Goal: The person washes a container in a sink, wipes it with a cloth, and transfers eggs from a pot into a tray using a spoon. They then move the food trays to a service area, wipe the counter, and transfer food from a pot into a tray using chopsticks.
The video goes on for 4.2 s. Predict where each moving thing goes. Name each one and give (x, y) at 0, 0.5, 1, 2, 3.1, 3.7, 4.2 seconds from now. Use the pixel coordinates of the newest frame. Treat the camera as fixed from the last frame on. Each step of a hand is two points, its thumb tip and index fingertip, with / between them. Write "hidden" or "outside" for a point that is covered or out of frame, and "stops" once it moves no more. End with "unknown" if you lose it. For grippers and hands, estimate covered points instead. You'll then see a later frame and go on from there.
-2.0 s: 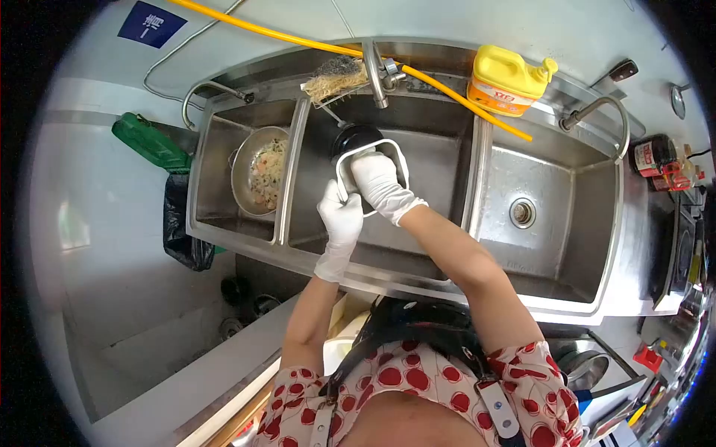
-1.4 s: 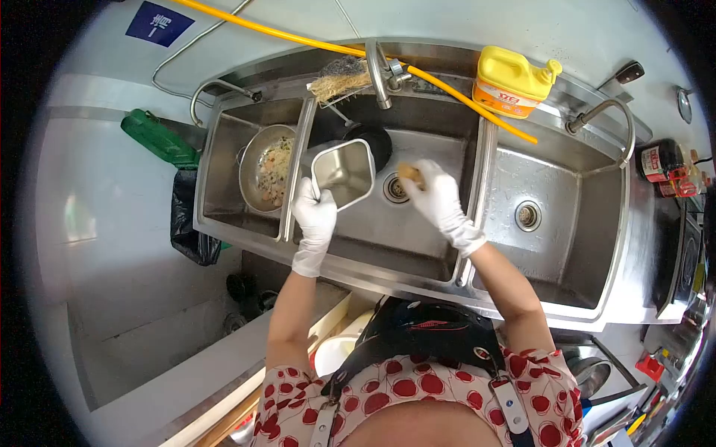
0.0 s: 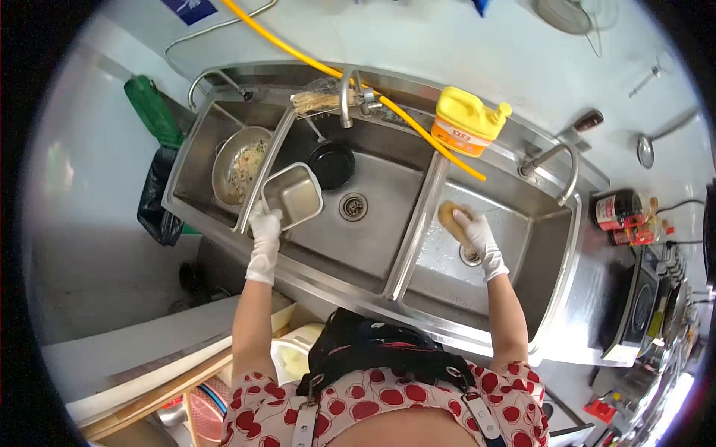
small square steel container: (293, 196) (302, 204) (293, 180) (500, 315) outside outside outside
tan scrubbing sponge: (451, 219) (293, 73) (346, 87) (346, 87) hidden hidden hidden
left hand: (281, 214)/(284, 204) (292, 212)/(290, 210) (284, 199)/(280, 199) (488, 315)/(498, 311) outside outside outside
right hand: (453, 215)/(453, 210) (302, 93)/(294, 71) (295, 152)/(295, 124) (511, 412)/(518, 413) outside outside outside

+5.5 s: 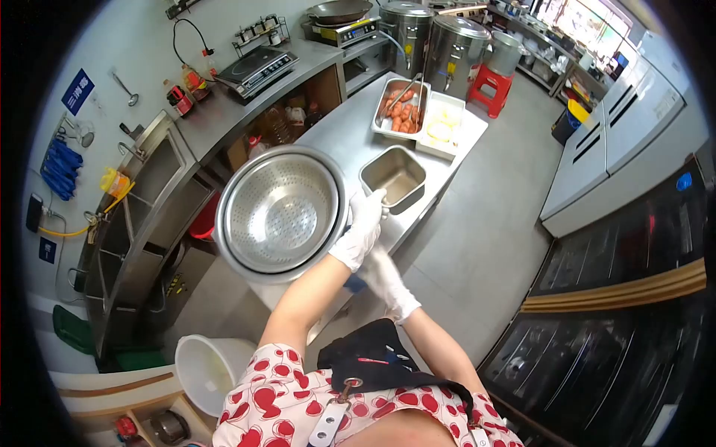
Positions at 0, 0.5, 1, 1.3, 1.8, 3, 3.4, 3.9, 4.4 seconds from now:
small square steel container: (393, 179) (369, 165) (365, 159) (365, 159) (365, 159) hidden hidden hidden hidden
slotted steel tongs: hidden (405, 92) (405, 92) (405, 92) (402, 92) (534, 50) (555, 51) (573, 56) (545, 33)
left hand: (383, 191)/(381, 191) (370, 173)/(367, 177) (437, 178)/(437, 183) (453, 152)/(454, 157) (450, 120)/(452, 122) (531, 62)/(533, 64) (543, 53)/(544, 56) (559, 55)/(560, 58) (546, 36)/(545, 37)
right hand: (369, 249)/(366, 241) (403, 241)/(400, 227) (526, 200)/(527, 201) (505, 122)/(503, 120) (428, 81)/(419, 77) (546, 62)/(543, 63) (557, 58)/(555, 59) (569, 59)/(568, 59) (553, 41)/(552, 41)

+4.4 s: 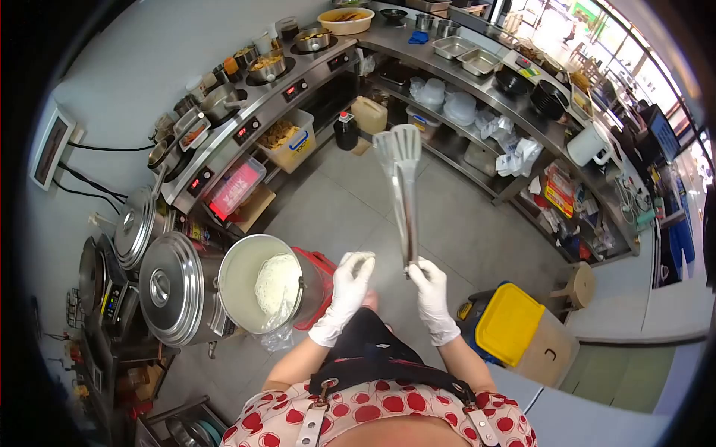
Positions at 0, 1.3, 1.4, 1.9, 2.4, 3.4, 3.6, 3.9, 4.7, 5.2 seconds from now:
slotted steel tongs: (404, 199) (375, 46) (376, 44) (381, 39) (383, 31) (380, 25) (377, 35) (384, 38) (387, 66) (396, 56)
blue cloth: (418, 37) (415, 38) (417, 39) (396, 36) (379, 37) (380, 51) (396, 47) (383, 49) (411, 43) (396, 55)
left hand: (372, 262)/(372, 257) (395, 39)/(396, 44) (395, 35)/(396, 41) (392, 39)/(393, 42) (385, 38)/(383, 40) (382, 19)/(383, 21) (375, 27)/(377, 29) (381, 32)/(383, 34) (388, 53)/(387, 56) (398, 47)/(399, 46)
right hand: (412, 268)/(407, 267) (414, 34)/(416, 27) (413, 38)/(415, 32) (398, 27)/(395, 29) (382, 27)/(381, 27) (382, 35)/(379, 38) (398, 32)/(395, 36) (385, 35)/(383, 36) (416, 27)/(415, 29) (396, 38)/(396, 39)

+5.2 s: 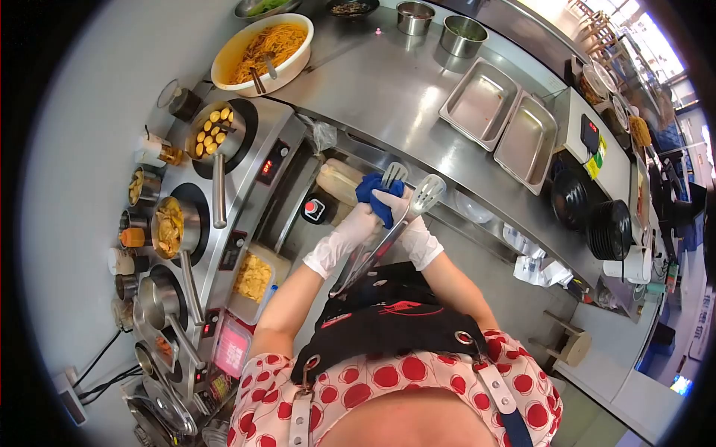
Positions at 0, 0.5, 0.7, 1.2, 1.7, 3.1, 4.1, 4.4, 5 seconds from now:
slotted steel tongs: (380, 235) (375, 256) (374, 256) (334, 220) (352, 181) (416, 192) (452, 157) (424, 120) (380, 96)
blue cloth: (378, 194) (428, 156) (382, 176) (406, 153) (413, 109) (413, 109) (411, 104) (389, 99) (379, 97)
left hand: (382, 213)/(385, 221) (379, 234)/(380, 247) (375, 230)/(372, 244) (341, 199)/(339, 213) (362, 164)/(365, 172) (436, 178)/(445, 182) (408, 120)/(417, 110) (388, 110)/(397, 100) (360, 118)/(359, 104)
right hand: (375, 191)/(375, 179) (420, 148)/(422, 142) (389, 179)/(388, 165) (411, 134)/(407, 134) (443, 196)/(437, 198) (541, 227)/(533, 231) (458, 187)/(455, 183) (429, 148)/(440, 141) (388, 114)/(415, 95)

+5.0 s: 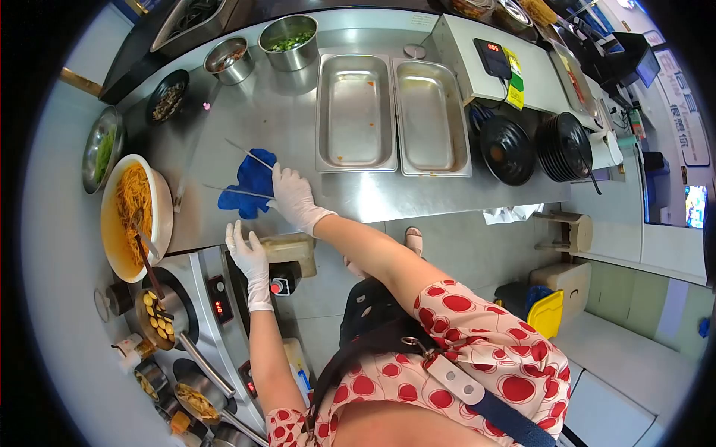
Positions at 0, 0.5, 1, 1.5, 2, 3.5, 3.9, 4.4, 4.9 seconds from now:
slotted steel tongs: (252, 182) (266, 185) (266, 185) (266, 185) (266, 185) (275, 163) (579, 86) (578, 88) hidden
rectangular steel tray: (432, 116) (432, 116) (430, 116) (448, 154) (442, 181) (254, 324) (260, 253) (320, 223) (285, 291)
rectangular steel tray: (356, 113) (356, 113) (356, 113) (351, 105) (350, 80) stops
left hand: (250, 234)/(238, 221) (264, 258)/(251, 247) (333, 245)/(331, 236) (336, 161)/(337, 161) (386, 175)/(388, 181) (262, 363)/(246, 351) (275, 288)/(264, 275) (330, 264)/(311, 266) (296, 330)/(291, 330)
right hand: (271, 207)/(280, 166) (426, 200)/(421, 201) (454, 164)/(447, 164) (484, 200)/(474, 192) (480, 224)/(473, 215) (321, 193)/(323, 182) (583, 111)/(592, 108) (585, 108)/(592, 108) (350, 163)/(335, 153)

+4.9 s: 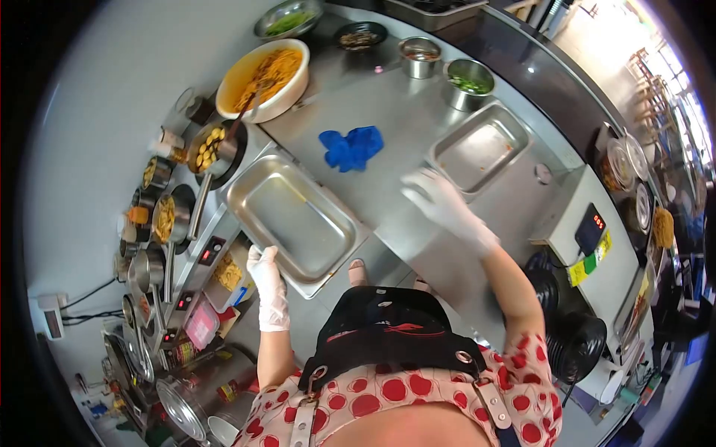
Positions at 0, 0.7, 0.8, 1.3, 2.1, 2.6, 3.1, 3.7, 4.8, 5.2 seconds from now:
blue cloth: (351, 148) (345, 232) (334, 236) (372, 200) (370, 209) (383, 219) (382, 210) (380, 213) (409, 147) (364, 130)
rectangular steel tray: (295, 219) (283, 173) (296, 170) (298, 165) (316, 159) (319, 169) (330, 198) (326, 187) (335, 199) (341, 205)
left hand: (274, 246)/(271, 243) (281, 197)/(276, 193) (292, 196)/(287, 190) (296, 192)/(292, 184) (302, 181)/(298, 170) (305, 191)/(303, 180) (299, 210)/(307, 196) (298, 204)/(304, 191) (299, 209)/(312, 198) (302, 211)/(316, 200)
right hand: (411, 191)/(411, 177) (347, 215)/(338, 214) (336, 218)/(336, 215) (368, 170)/(372, 167) (369, 182)/(368, 179) (384, 191)/(384, 187) (364, 198)/(369, 202) (363, 206)/(366, 204) (382, 132)/(383, 136) (346, 124)/(350, 124)

